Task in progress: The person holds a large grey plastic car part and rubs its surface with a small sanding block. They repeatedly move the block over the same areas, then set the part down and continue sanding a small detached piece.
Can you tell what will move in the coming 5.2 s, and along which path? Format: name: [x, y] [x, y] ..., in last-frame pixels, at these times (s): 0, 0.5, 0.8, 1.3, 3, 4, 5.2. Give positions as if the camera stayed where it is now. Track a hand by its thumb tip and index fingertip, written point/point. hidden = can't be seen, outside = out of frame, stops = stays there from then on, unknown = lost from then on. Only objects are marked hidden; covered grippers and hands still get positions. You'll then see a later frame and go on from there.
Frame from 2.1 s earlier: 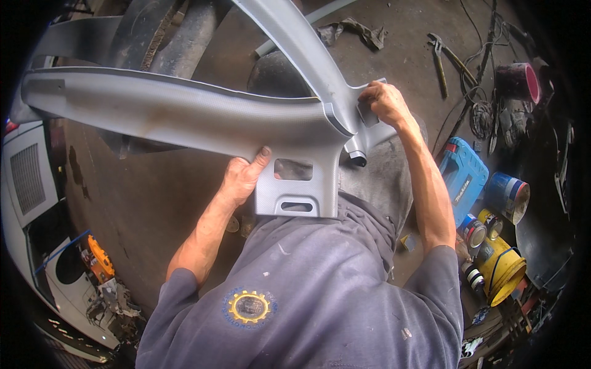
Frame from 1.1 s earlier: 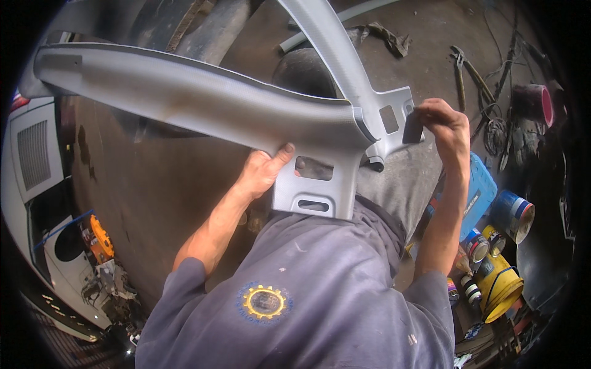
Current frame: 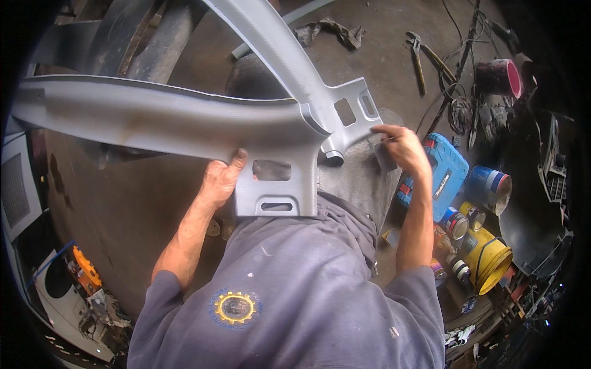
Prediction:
left hand: [243, 150]/[250, 162] [246, 149]/[251, 159] [246, 149]/[251, 157] [247, 149]/[252, 150] [246, 154]/[252, 161] [246, 148]/[252, 155] [246, 148]/[252, 155]
right hand: [388, 140]/[377, 129] [362, 142]/[349, 126] stops

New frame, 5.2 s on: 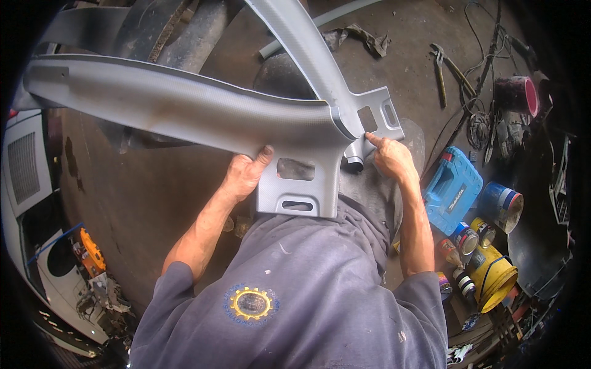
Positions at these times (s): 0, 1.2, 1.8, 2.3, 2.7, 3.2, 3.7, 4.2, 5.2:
left hand: [271, 146]/[275, 153] [273, 147]/[276, 148] [271, 146]/[274, 151] [271, 146]/[274, 154] [272, 146]/[276, 145] [272, 147]/[276, 146] [272, 147]/[275, 149] [271, 146]/[276, 145] [283, 159]/[285, 156]
right hand: [382, 153]/[370, 136] [380, 162]/[368, 149] [378, 165]/[368, 153] [378, 165]/[367, 154] [378, 165]/[367, 156] [378, 165]/[367, 156] [378, 166]/[367, 155] [354, 184]/[332, 164] [330, 163]/[328, 156]

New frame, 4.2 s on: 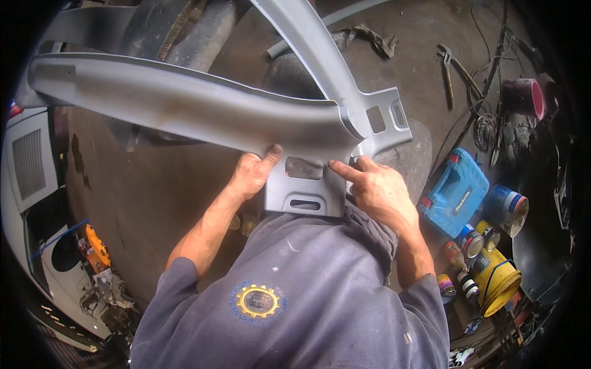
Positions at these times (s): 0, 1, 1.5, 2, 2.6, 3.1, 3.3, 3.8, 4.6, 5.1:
small grey rectangular plastic piece: hidden [314, 160] [312, 169] [309, 172] [311, 172] [331, 170] [335, 170] [357, 169] [314, 175] [312, 170]
left hand: [280, 145]/[285, 145] [292, 158]/[293, 155] [294, 163]/[294, 153] [295, 174]/[296, 157] [294, 175]/[294, 160] [292, 164]/[294, 162] [293, 163]/[296, 159] [294, 164]/[295, 160] [296, 169]/[298, 156] [296, 172]/[296, 161]
right hand: [361, 185]/[340, 165] [338, 164]/[336, 156] [331, 175]/[336, 160] [326, 189]/[332, 163] [326, 184]/[333, 168] [342, 171]/[339, 164] [344, 170]/[342, 163] [356, 167]/[352, 162] [332, 176]/[337, 181] [328, 185]/[337, 173]

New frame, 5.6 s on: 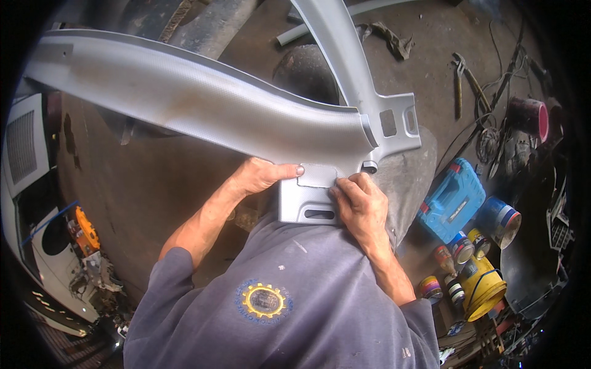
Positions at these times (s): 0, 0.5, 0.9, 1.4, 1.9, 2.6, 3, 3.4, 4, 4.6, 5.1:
large grey plastic pillar trim with brown stain: [219, 104] [223, 108] [224, 111] [226, 116] stops
small grey rectangular plastic piece: [317, 176] [317, 182] [317, 184] stops
left hand: [301, 172]/[302, 159] [302, 178]/[302, 162] [303, 179]/[302, 167] [305, 182]/[305, 172] [309, 181]/[306, 170] [310, 181]/[308, 168] [309, 184]/[307, 165] [305, 192]/[306, 167] [304, 192]/[305, 175] [310, 177]/[308, 159] [309, 186]/[310, 161]
right hand: [334, 190]/[340, 182] [334, 187]/[354, 163] [334, 193]/[343, 166] [335, 187]/[334, 176] [336, 189]/[339, 176] [334, 192]/[339, 174] [330, 198]/[338, 179] [331, 195]/[339, 179] [331, 196]/[338, 176] [333, 189]/[342, 168] [333, 191]/[340, 171]

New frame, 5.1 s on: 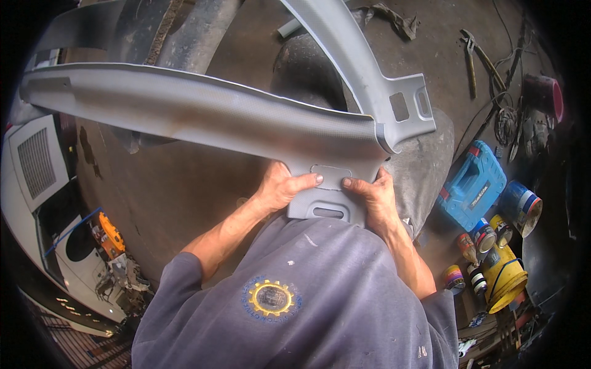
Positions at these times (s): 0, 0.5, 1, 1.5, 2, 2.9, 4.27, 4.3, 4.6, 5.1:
small grey rectangular plastic piece: [331, 178] [331, 179] [330, 178] [331, 181] [329, 180] [365, 188] [407, 119] [405, 116] [406, 111] [425, 112]
left hand: [321, 178]/[321, 152] [321, 178]/[321, 153] [321, 176]/[318, 154] [322, 179]/[321, 157] [316, 184]/[319, 166] [308, 171]/[305, 165] [305, 169]/[302, 174] [305, 169]/[303, 173] [305, 166]/[305, 170] [306, 169]/[305, 165]
right hand: [345, 182]/[353, 161] [347, 180]/[351, 165] [348, 179]/[352, 163] [368, 194]/[381, 180] [346, 188]/[354, 174] [379, 185]/[384, 179] [416, 132]/[419, 130] [415, 128]/[417, 126] [416, 120]/[418, 117] [427, 105]/[423, 93]

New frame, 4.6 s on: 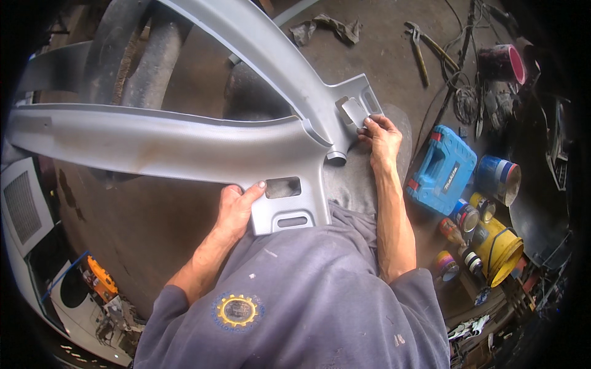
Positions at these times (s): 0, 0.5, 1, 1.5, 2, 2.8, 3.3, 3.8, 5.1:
large grey plastic pillar trim with brown stain: [187, 149] [190, 148] [182, 146] [185, 147] [185, 148] [186, 148] [184, 147] [137, 139] [104, 122]
small grey rectangular plastic piece: [356, 113] [373, 109] [348, 111] stops
left hand: [263, 182]/[264, 186] [264, 185]/[264, 182] [268, 186]/[267, 186] [266, 187]/[266, 187] [265, 186]/[266, 185] [266, 186]/[267, 186] [264, 188]/[264, 185] [264, 176]/[255, 162] [279, 123]/[271, 111]
right hand: [367, 119]/[369, 116] [373, 102]/[368, 91] [351, 101]/[339, 94] [349, 99]/[339, 92] [352, 102]/[339, 94] [355, 104]/[340, 97] [364, 98]/[355, 86] [316, 283]/[304, 272] [298, 274]/[304, 252]

